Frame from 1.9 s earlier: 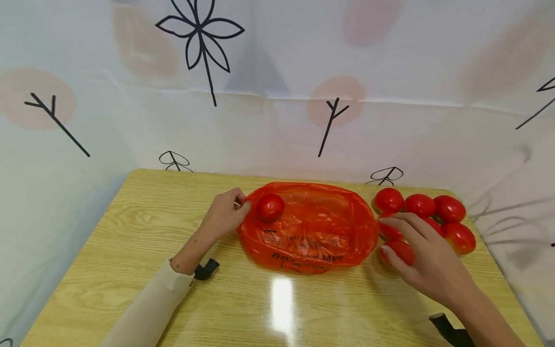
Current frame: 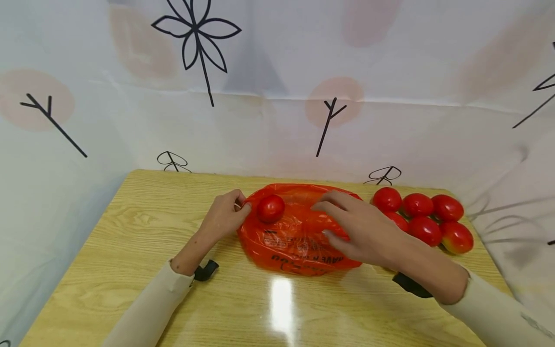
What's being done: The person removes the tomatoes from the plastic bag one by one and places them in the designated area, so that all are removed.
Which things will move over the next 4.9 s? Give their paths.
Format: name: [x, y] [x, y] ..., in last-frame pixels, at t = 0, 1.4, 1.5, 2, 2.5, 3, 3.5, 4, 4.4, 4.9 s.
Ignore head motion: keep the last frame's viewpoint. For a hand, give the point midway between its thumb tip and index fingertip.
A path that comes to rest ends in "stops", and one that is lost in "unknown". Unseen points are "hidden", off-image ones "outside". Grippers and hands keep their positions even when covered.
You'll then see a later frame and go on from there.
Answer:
red tomato: [270, 209] [270, 209] [270, 209] [270, 209] [267, 217] [270, 220] [271, 221] [276, 222] [285, 224] [299, 224]
right hand: [327, 224] [282, 216] [280, 217] [273, 216] [273, 219] [274, 224] [272, 226] [276, 230] [284, 230] [297, 229]

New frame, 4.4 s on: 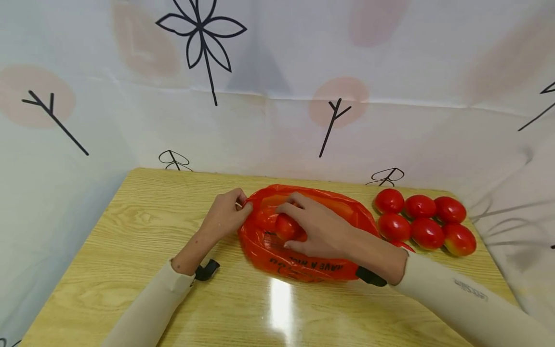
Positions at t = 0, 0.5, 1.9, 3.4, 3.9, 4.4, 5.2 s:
red tomato: [289, 226] [303, 225] [342, 229] [419, 245] [439, 254] [447, 254] [441, 261]
right hand: [287, 231] [301, 230] [339, 232] [416, 245] [437, 251] [446, 253] [445, 260]

